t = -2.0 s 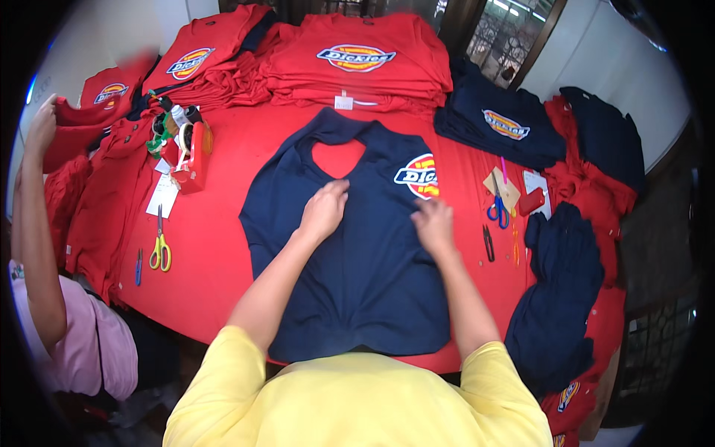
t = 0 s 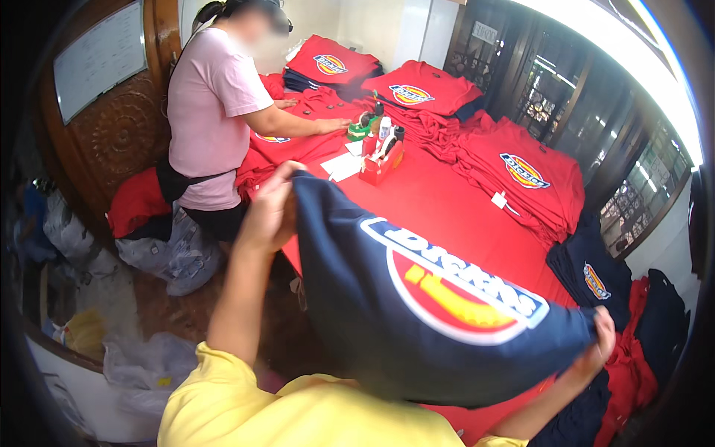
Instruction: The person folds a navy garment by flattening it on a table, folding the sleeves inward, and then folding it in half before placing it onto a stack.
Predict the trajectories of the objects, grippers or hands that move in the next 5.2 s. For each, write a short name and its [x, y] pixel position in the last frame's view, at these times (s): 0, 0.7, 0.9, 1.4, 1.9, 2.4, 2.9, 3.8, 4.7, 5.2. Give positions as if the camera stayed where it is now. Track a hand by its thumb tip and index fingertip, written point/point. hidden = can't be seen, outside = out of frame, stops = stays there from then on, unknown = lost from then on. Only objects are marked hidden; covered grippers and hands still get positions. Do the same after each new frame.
navy Dickies tank top: [430, 296] [396, 310] [397, 301] [528, 203] [466, 245] [515, 170] [467, 260] [440, 299] [622, 236] [594, 267]
left hand: [296, 182]/[301, 175] [338, 248]/[339, 251] [308, 206]/[315, 210] [385, 138]/[377, 130] [387, 107]/[401, 100] [391, 136]/[395, 134] [389, 105]/[399, 104] [344, 268]/[339, 260] [575, 124]/[577, 118] [555, 241]/[563, 229]
right hand: [593, 315]/[590, 310] [476, 299]/[482, 305] [524, 298]/[521, 308] [600, 289]/[602, 286] [612, 274]/[612, 271] [611, 292]/[610, 288] [607, 274]/[606, 264] [481, 387]/[493, 384] [678, 304]/[680, 294] [627, 317]/[628, 311]

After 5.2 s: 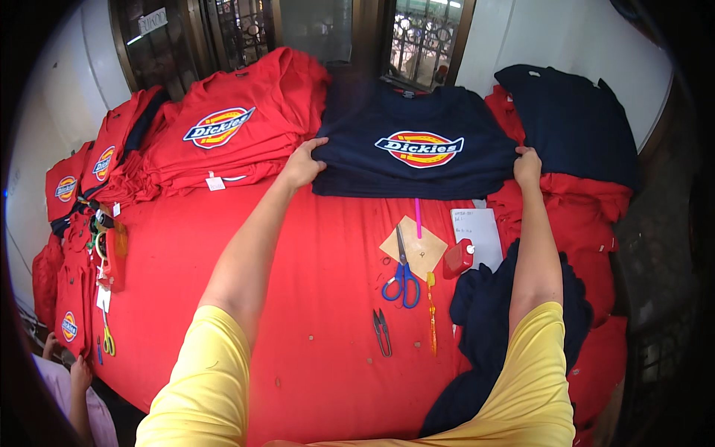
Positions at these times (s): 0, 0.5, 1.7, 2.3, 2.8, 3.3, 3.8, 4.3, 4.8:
navy Dickies tank top: hidden [508, 337] [367, 433] [265, 381] [217, 408] outside outside outside outside
left hand: [323, 162]/[326, 137] [294, 184]/[292, 175] unknown
right hand: [522, 156]/[519, 147] [544, 232]/[544, 221] [213, 391]/[218, 381] [310, 303]/[329, 306] [223, 436]/[222, 434] [213, 442]/[212, 431] [252, 432]/[250, 419] outside outside

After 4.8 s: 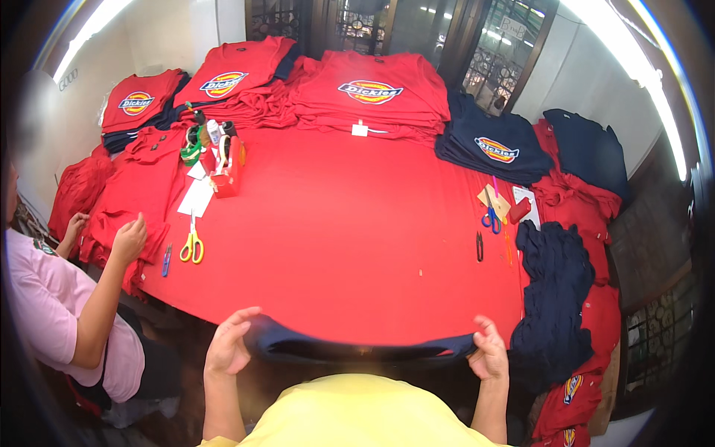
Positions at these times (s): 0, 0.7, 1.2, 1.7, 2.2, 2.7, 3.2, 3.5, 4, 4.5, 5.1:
navy Dickies tank top: [363, 352] [405, 292] [369, 286] [375, 289] [379, 287] [387, 280] [384, 278] [383, 280] [376, 282] [373, 280] [386, 285]
left hand: [249, 325]/[255, 309] [286, 219]/[270, 226] [313, 208]/[304, 209] [334, 206]/[324, 205] [334, 207]/[324, 204] [333, 202]/[328, 202] [332, 200]/[326, 201] [334, 198]/[329, 197] [322, 210]/[323, 204] [301, 312]/[290, 306] [347, 338]/[351, 328]
right hand: [472, 338]/[474, 322] [532, 234]/[527, 238] [415, 230]/[414, 215] [426, 213]/[430, 211] [429, 213]/[433, 218] [432, 199]/[441, 207] [425, 205]/[433, 209] [427, 206]/[433, 206] [430, 226]/[429, 213] [353, 213]/[341, 204] [418, 259]/[407, 254]

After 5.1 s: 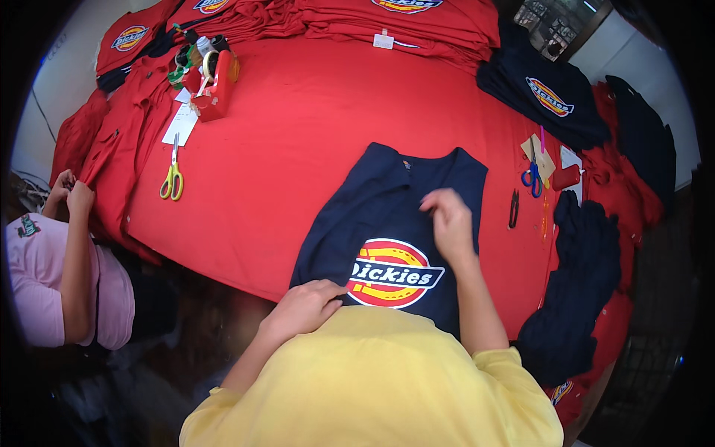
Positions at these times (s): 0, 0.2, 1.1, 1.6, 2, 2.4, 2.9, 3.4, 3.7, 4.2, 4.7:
navy Dickies tank top: [393, 240] [396, 244] [397, 249] [396, 265] [382, 233] [370, 203] [377, 163] [395, 169] [372, 173] [379, 172] [374, 168]
small piece of white tape: hidden hidden hidden hidden hidden hidden hidden hidden hidden [218, 77] [235, 80]
left hand: [336, 301]/[342, 288] [298, 274]/[306, 266] [294, 270]/[288, 270] [377, 185]/[378, 164] [355, 157]/[353, 150] [316, 153]/[306, 150] [320, 158]/[316, 142] [332, 159]/[329, 151] [323, 154]/[317, 150] [321, 155]/[314, 156] [309, 149]/[314, 137]
right hand: [440, 212]/[427, 204] [340, 291]/[333, 285] [472, 277]/[478, 277] [471, 211]/[490, 193] [443, 162]/[444, 154] [411, 92]/[414, 81] [214, 89]/[220, 91] [212, 84]/[214, 90] [212, 93]/[214, 100] [220, 78]/[222, 85] [235, 82]/[242, 84]

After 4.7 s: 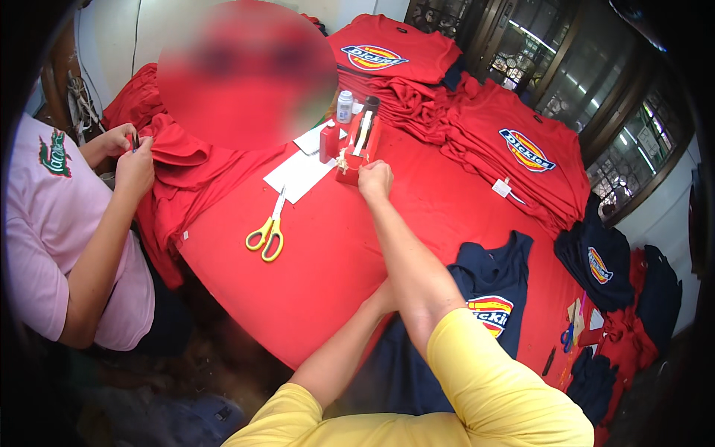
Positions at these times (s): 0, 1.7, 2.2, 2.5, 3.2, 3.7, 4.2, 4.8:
navy Dickies tank top: [478, 315] [441, 335] [447, 341] [470, 355] [484, 367] [473, 371] [465, 378] [484, 379]
small piece of white tape: [366, 164] hidden hidden hidden [456, 297] stops
left hand: [425, 277]/[428, 265] [426, 260]/[414, 260] [424, 264]/[409, 266] [442, 278]/[431, 279] [491, 337]/[494, 328] [480, 362]/[480, 347] [480, 341]/[474, 337] [442, 316]/[435, 322]
right hand: [360, 164]/[366, 170] [500, 315]/[501, 313] [504, 331]/[512, 329] [557, 354]/[554, 355] [531, 337]/[528, 331] [497, 355]/[501, 351] [497, 357]/[500, 345] [542, 366]/[551, 351]

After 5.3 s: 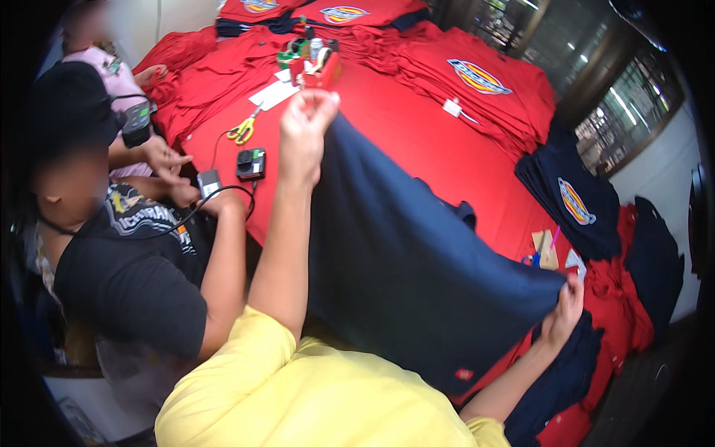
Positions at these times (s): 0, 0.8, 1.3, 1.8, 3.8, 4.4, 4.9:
navy Dickies tank top: [419, 268] [427, 204] [420, 201] [419, 201] [451, 272] [439, 216] [435, 222]
left hand: [335, 97]/[329, 95] [323, 217]/[330, 196] [321, 190]/[322, 187] [318, 200]/[327, 185] [291, 133]/[295, 127] [360, 281]/[365, 258] [367, 168]/[387, 183]
right hand: [564, 287]/[569, 274] [481, 304]/[489, 287] [480, 280]/[487, 276] [514, 293]/[515, 281] [596, 344]/[591, 328] [453, 317]/[445, 294] [498, 254]/[493, 257]

